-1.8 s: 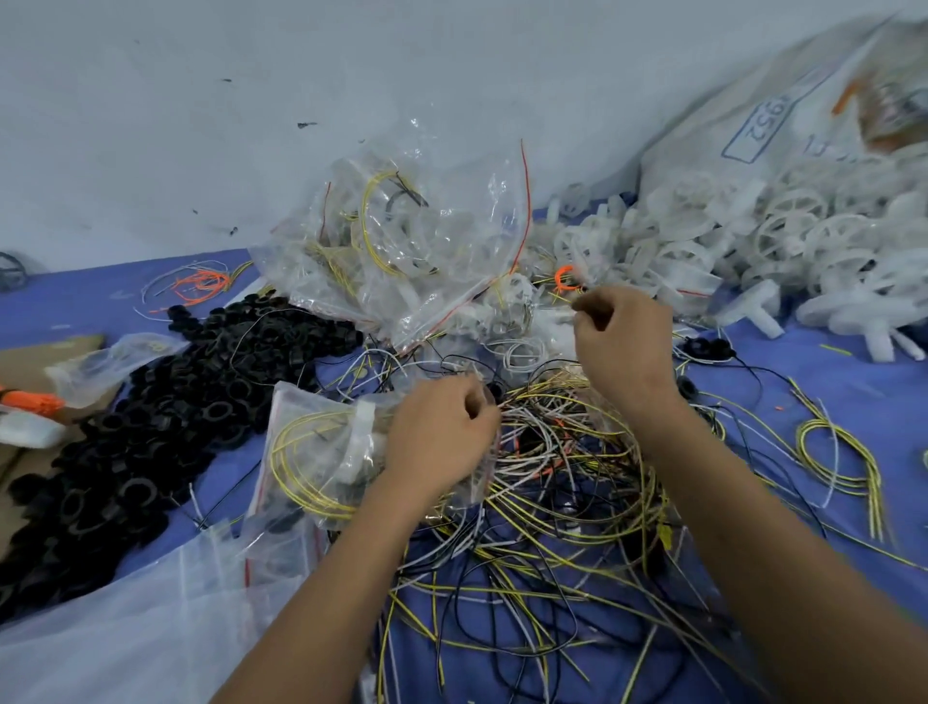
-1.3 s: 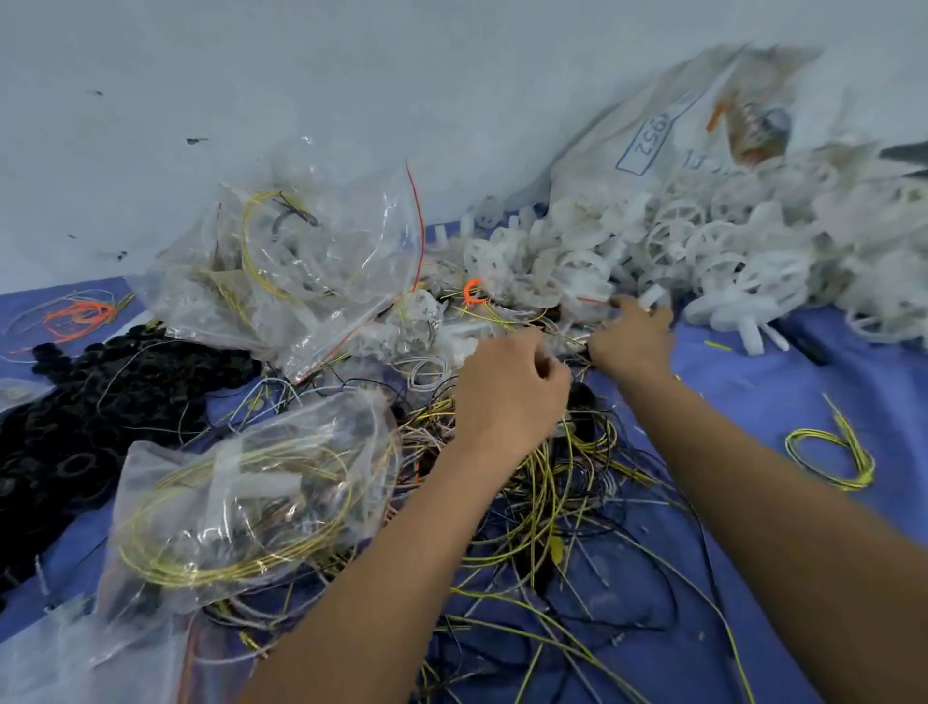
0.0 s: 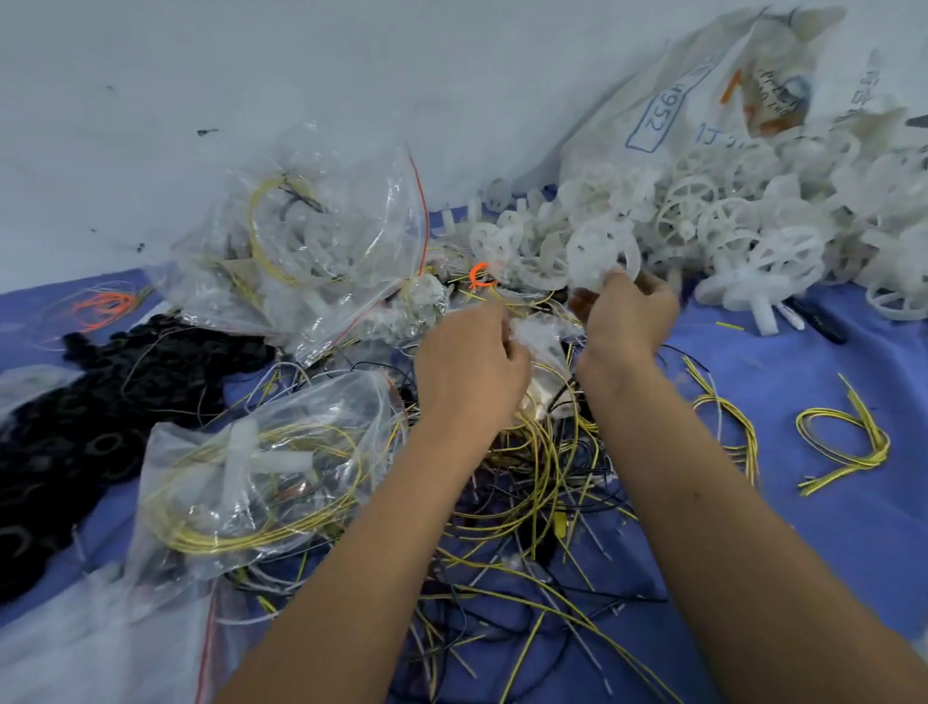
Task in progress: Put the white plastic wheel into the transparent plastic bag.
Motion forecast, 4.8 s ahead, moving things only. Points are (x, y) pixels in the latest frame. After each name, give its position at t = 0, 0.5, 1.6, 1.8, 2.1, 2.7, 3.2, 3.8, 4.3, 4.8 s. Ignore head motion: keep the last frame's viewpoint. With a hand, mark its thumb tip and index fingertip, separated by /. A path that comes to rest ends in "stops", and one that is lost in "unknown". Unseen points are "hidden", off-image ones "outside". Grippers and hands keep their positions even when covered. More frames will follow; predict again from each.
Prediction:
clear zip bag with yellow cable coil: (261, 486) (284, 480) (293, 479) (286, 471) (280, 453) (295, 447) (309, 459) (355, 537) stops
white plastic wheel: (603, 254) (383, 354) (324, 431) (293, 436) (311, 411) (316, 334) (299, 322) (325, 476) (340, 494) (347, 502)
left hand: (514, 336)/(505, 341) (325, 382)/(319, 381) (281, 347)/(292, 377) (320, 377)/(331, 399) (318, 366)/(317, 397) (269, 342)/(271, 357) (255, 309)/(303, 336) (281, 375)/(314, 392) (253, 368)/(254, 411) (255, 353)/(267, 386)
right hand: (612, 277)/(619, 270) (403, 368)/(402, 364) (378, 392)/(353, 420) (345, 366)/(314, 412) (349, 397)/(317, 409) (367, 356)/(421, 329) (332, 397)/(325, 395) (353, 395)/(385, 444) (408, 354)/(383, 379) (399, 356)/(387, 382)

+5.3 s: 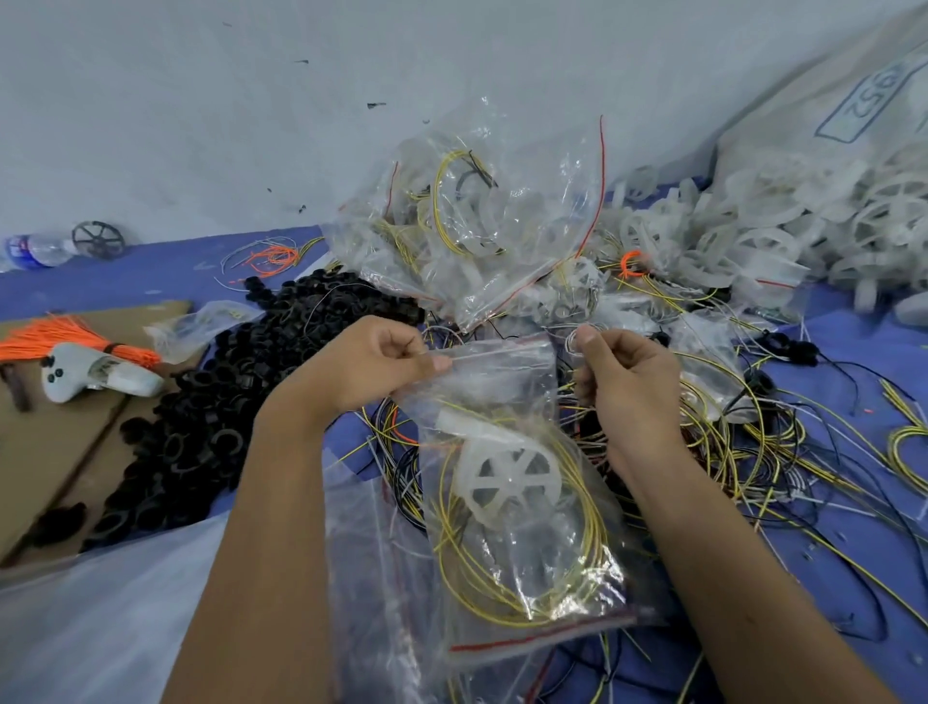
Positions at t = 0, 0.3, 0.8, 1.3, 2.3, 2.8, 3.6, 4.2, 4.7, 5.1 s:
left hand: (449, 360)/(418, 384) (479, 337)/(449, 371) (498, 369)/(481, 362) (498, 329)/(498, 328) (528, 352)/(520, 356) (508, 362)/(508, 363) (517, 367)/(513, 368) (509, 362)/(504, 366) (513, 359)/(506, 364) (504, 368)/(496, 372)
right hand: (584, 328)/(575, 351) (549, 348)/(548, 331) (530, 364)/(539, 335) (507, 397)/(524, 387) (545, 342)/(536, 345) (547, 344)/(539, 349) (527, 359)/(522, 358) (535, 347)/(525, 353) (536, 349)/(530, 353) (532, 354)/(528, 357)

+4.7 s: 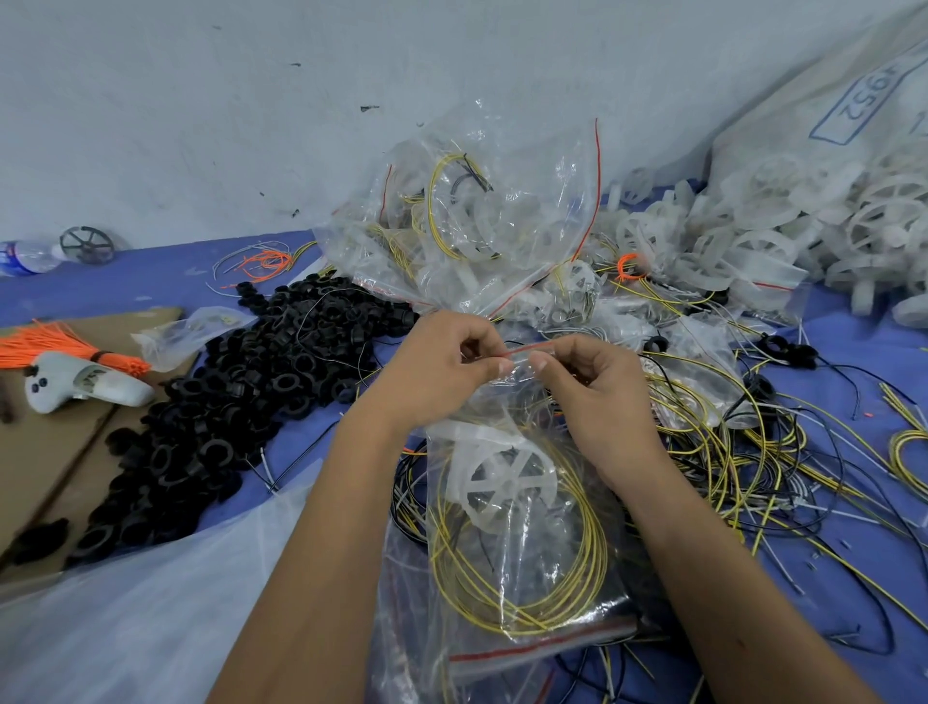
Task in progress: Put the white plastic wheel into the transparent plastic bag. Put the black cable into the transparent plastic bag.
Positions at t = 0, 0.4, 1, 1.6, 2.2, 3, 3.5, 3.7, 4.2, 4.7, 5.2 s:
white plastic wheel: (502, 475) (499, 474) (507, 471) (520, 463) (521, 466) (513, 466) stops
left hand: (510, 365)/(503, 371) (501, 374)/(493, 379) (465, 375)/(463, 382) (433, 375)/(431, 386) (442, 369)/(442, 374) (501, 372)/(495, 372) (513, 371)/(507, 376) (514, 371)/(506, 375) (498, 372)/(495, 378) (489, 377)/(487, 376) (479, 380)/(479, 380)
right hand: (533, 355)/(527, 359) (529, 360)/(525, 363) (530, 364)/(530, 364) (559, 349)/(553, 352) (560, 347)/(556, 349) (546, 349)/(546, 357) (535, 354)/(531, 362) (537, 353)/(533, 361) stops

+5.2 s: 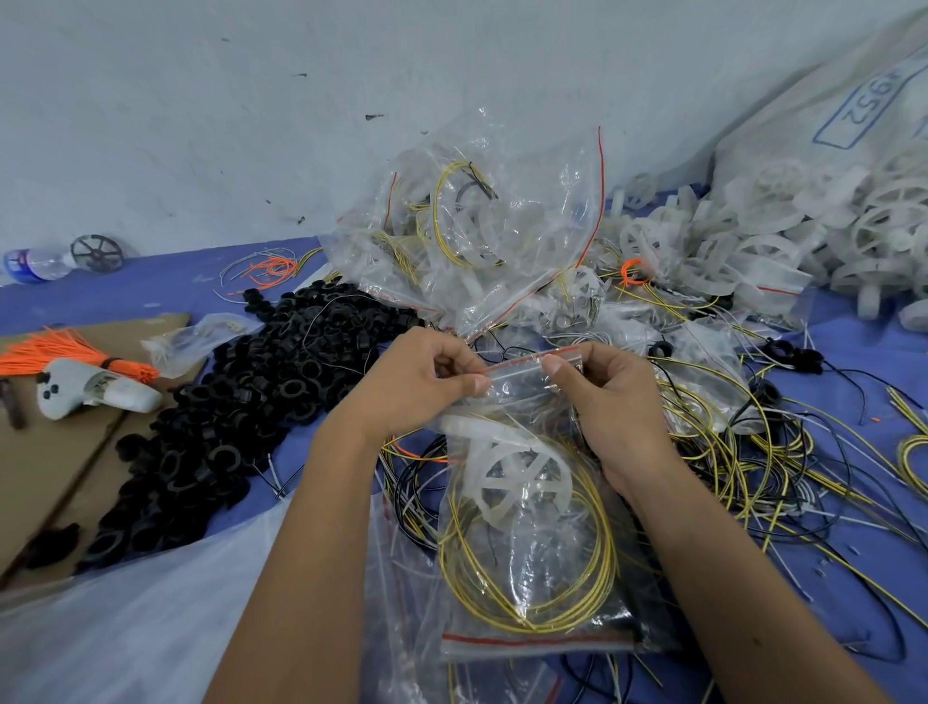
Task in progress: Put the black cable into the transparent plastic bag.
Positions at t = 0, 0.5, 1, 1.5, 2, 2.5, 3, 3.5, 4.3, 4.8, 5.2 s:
clear zip bag with yellow cable coil: (531, 505) (530, 505) (531, 504) (531, 502) (530, 501) (529, 499) (527, 495) (525, 502) (496, 444) (465, 206) (510, 204)
white plastic wheel: (518, 473) (518, 472) (516, 471) (518, 469) (518, 468) (519, 464) (509, 463) (509, 475) (465, 426) hidden hidden
left hand: (484, 386)/(484, 385) (473, 386)/(472, 387) (459, 385)/(460, 387) (455, 382)/(451, 386) (441, 378)/(441, 383) (426, 370)/(426, 375) (459, 353)/(461, 356) (515, 374)/(514, 375) (455, 297)/(455, 311) (400, 281)/(393, 278) (420, 302)/(424, 312)
right hand: (547, 357)/(544, 367) (553, 354)/(548, 366) (552, 353)/(547, 360) (558, 350)/(555, 357) (562, 348)/(560, 357) (569, 346)/(566, 359) (558, 344)/(558, 361) (540, 361)/(547, 379) (476, 450)/(477, 388) (474, 167)/(496, 101) (452, 203)/(474, 162)

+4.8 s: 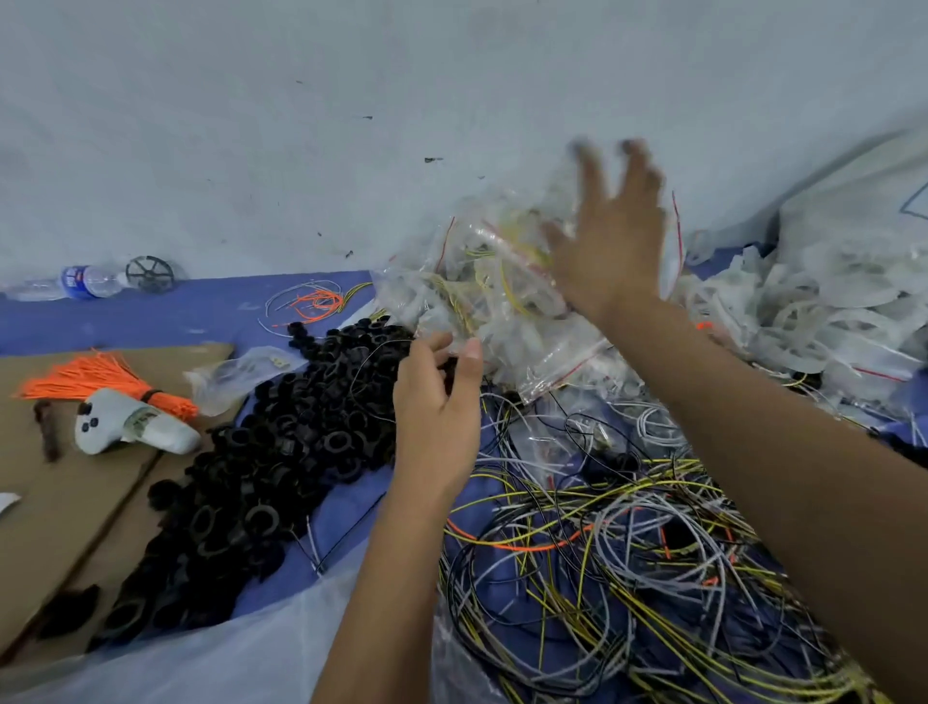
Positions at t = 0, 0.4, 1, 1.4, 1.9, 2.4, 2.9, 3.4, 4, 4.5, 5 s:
clear zip bag with yellow cable coil: (536, 261) (576, 258) (619, 268) stops
empty clear zip bag with red strip: hidden hidden outside outside outside (403, 675) (510, 557) (531, 574) (528, 579) (506, 579) (513, 596)
left hand: (471, 342)/(459, 335) (488, 364)/(489, 373) (401, 380)/(408, 407) (345, 348)/(359, 388) (400, 479)/(396, 473) (337, 467)/(342, 462) (356, 450)/(367, 445) (588, 467)/(556, 523) (574, 461)/(541, 478) (523, 454)/(519, 482) (546, 505)/(543, 516)
right hand: (552, 222)/(582, 157) (517, 254)/(541, 212) (454, 400)/(462, 406) (316, 653)/(370, 586) (418, 513)/(430, 487) (532, 523)/(528, 469) (603, 470)/(632, 452) (607, 448)/(589, 476) (554, 513)/(589, 509) (560, 500)/(581, 471) (578, 514)/(585, 505)

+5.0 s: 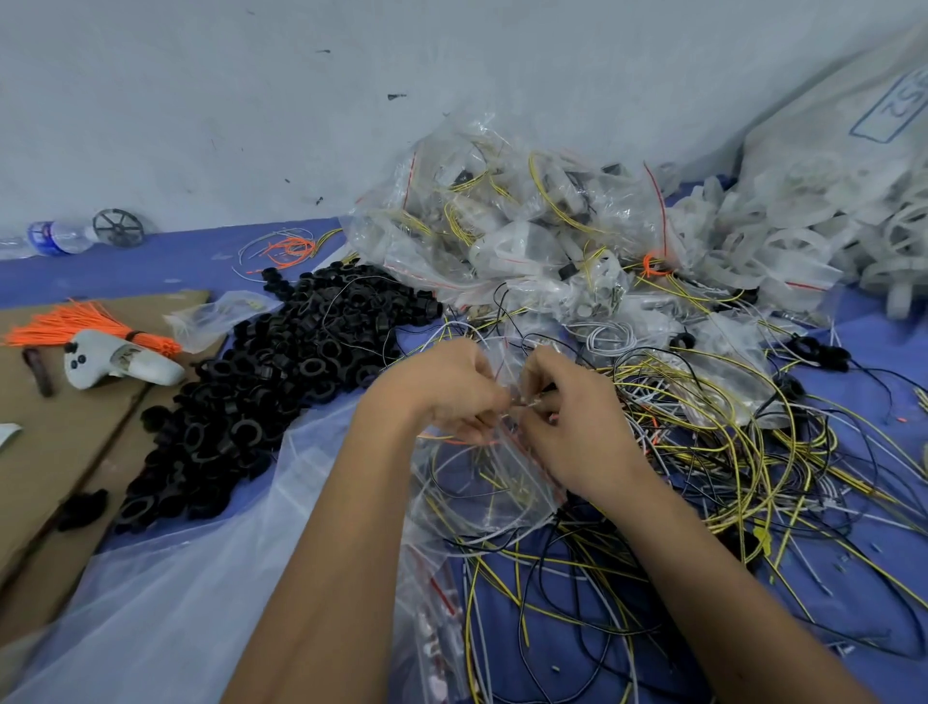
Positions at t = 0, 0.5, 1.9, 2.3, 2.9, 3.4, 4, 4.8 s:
empty clear zip bag with red strip: (464, 472) (391, 470) (431, 468) (400, 434) (427, 455) (447, 456) (450, 457) (432, 457)
small coiled grey cable: (609, 341) (609, 341) (609, 341) (609, 341) hidden hidden hidden (622, 283)
left hand: (497, 404)/(493, 412) (393, 408)/(383, 403) (489, 379)/(477, 388) (523, 378)/(506, 384) (478, 398)/(475, 405) (523, 397)/(522, 385) (517, 400)/(517, 400) (499, 389)/(496, 392)
right hand: (526, 412)/(527, 399) (465, 438)/(475, 391) (468, 410)/(480, 435) (455, 449)/(445, 432) (565, 353)/(555, 351) (575, 374)/(585, 348) (608, 368)/(631, 331) (641, 298)/(635, 298)

